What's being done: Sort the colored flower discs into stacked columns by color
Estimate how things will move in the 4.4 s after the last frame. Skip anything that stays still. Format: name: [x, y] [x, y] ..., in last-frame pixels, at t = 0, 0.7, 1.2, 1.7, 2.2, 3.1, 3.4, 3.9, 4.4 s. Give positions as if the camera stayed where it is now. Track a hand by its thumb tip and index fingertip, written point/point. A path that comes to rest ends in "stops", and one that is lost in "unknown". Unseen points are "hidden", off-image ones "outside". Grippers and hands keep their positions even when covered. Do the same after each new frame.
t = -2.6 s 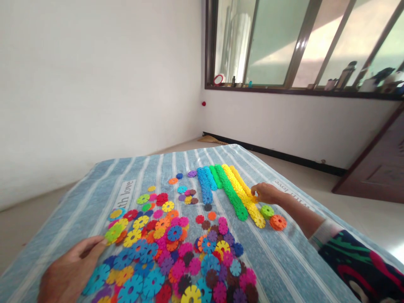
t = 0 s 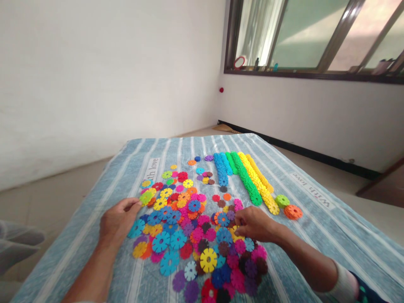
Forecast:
large yellow flower disc: [235, 231] [277, 202] [275, 207] [276, 211] [276, 211] hidden hidden hidden hidden
large yellow flower disc: [208, 260] [208, 260] [208, 260] [208, 260] [208, 260] [276, 207] [276, 210] [278, 215] [278, 215]
brown flower disc: hidden hidden hidden hidden hidden [203, 266] [203, 266] [203, 266] [212, 273]
right hand: [240, 232]/[242, 231] [279, 202]/[277, 205] [280, 204]/[273, 203] [233, 237]/[236, 238] [211, 267]/[215, 258] [282, 207]/[277, 209] [278, 208]/[272, 205] [207, 269]/[209, 266] [216, 274]/[215, 267]

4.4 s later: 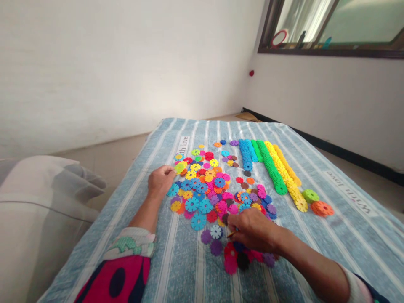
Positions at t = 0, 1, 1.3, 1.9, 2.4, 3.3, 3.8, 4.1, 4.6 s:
small golden flower disc: [222, 222] [222, 222] [222, 222] [222, 222] [222, 222] [261, 192] [279, 179] [300, 177] [298, 178]
right hand: [234, 236]/[234, 231] [231, 241]/[241, 236] [226, 227]/[233, 227] [226, 211]/[231, 215] [222, 219]/[227, 220] [220, 226]/[219, 218] [279, 181]/[279, 181] [303, 179]/[303, 178] [300, 180]/[296, 178]

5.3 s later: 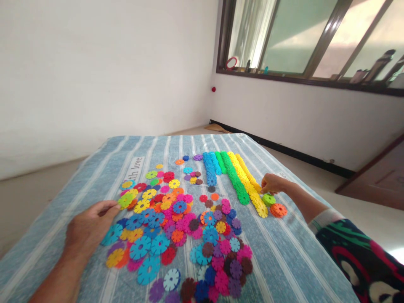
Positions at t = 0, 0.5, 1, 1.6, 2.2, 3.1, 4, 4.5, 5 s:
small golden flower disc: [221, 227] [221, 227] [221, 227] [221, 227] [221, 227] [221, 227] [221, 229] [255, 183] [261, 188]
right hand: [262, 193]/[266, 194] [262, 191]/[266, 193] [232, 217]/[230, 213] [220, 257]/[220, 249] [211, 232]/[215, 236] [215, 220]/[218, 224] [224, 231]/[224, 231] [257, 186]/[253, 186] [264, 189]/[260, 189]

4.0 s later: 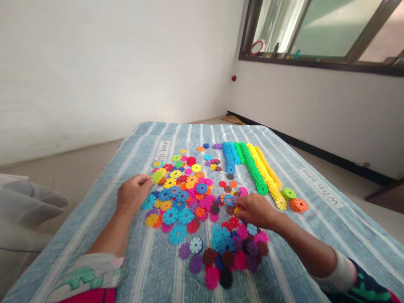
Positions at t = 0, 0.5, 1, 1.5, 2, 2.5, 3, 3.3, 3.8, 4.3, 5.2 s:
small golden flower disc: [237, 210] [274, 173] [279, 180] [280, 181] hidden hidden hidden hidden hidden hidden hidden
orange flower disc: hidden hidden hidden hidden hidden [221, 201] [221, 201] [221, 201] [220, 203] [216, 210] [237, 192]
blue flower disc: [229, 199] [229, 199] [229, 199] [229, 199] [229, 199] [229, 199] [226, 207] [225, 214] [225, 214] hidden hidden
right hand: [240, 213]/[240, 213] [276, 176]/[271, 177] [283, 182]/[277, 181] [285, 181]/[279, 178] [269, 183]/[266, 181] [235, 205]/[233, 202] [237, 213]/[231, 206] [238, 198]/[235, 197] [223, 202]/[224, 198] [214, 213]/[222, 207] [233, 199]/[235, 194]

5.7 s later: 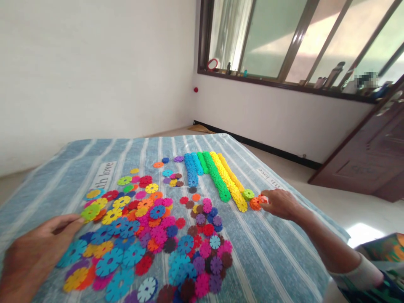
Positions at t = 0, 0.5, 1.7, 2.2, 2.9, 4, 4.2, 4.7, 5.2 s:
small golden flower disc: hidden hidden [194, 215] [184, 219] [243, 184] [241, 197] stops
orange flower disc: [261, 200] [257, 203] [258, 208] stops
right hand: [265, 203]/[266, 204] [257, 202]/[260, 201] [197, 215]/[195, 214] [188, 215]/[186, 218] [244, 183]/[242, 186] [182, 223]/[185, 230] [173, 232]/[172, 230] [151, 275]/[149, 272] [155, 265]/[163, 271]

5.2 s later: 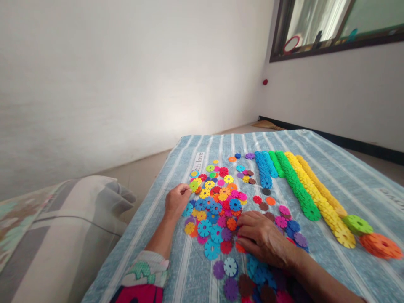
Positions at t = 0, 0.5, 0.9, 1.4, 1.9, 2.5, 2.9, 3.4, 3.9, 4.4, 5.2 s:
left hand: [190, 190]/[190, 189] [190, 189]/[190, 189] [190, 189]/[190, 189] [191, 189]/[191, 189] [190, 189]/[191, 189] [234, 213]/[231, 202] [243, 225]/[245, 219] [254, 234]/[262, 227] [247, 220]/[251, 222] [219, 198]/[222, 194] [203, 195]/[204, 199]
right hand: [237, 238]/[242, 247] [238, 237]/[245, 246] [238, 238]/[241, 239] [242, 231]/[251, 241] [244, 227]/[256, 239] [244, 226]/[252, 235] [250, 219]/[258, 231] [254, 212]/[261, 224] [254, 209]/[261, 221] [252, 209]/[260, 219] [252, 213]/[261, 224]

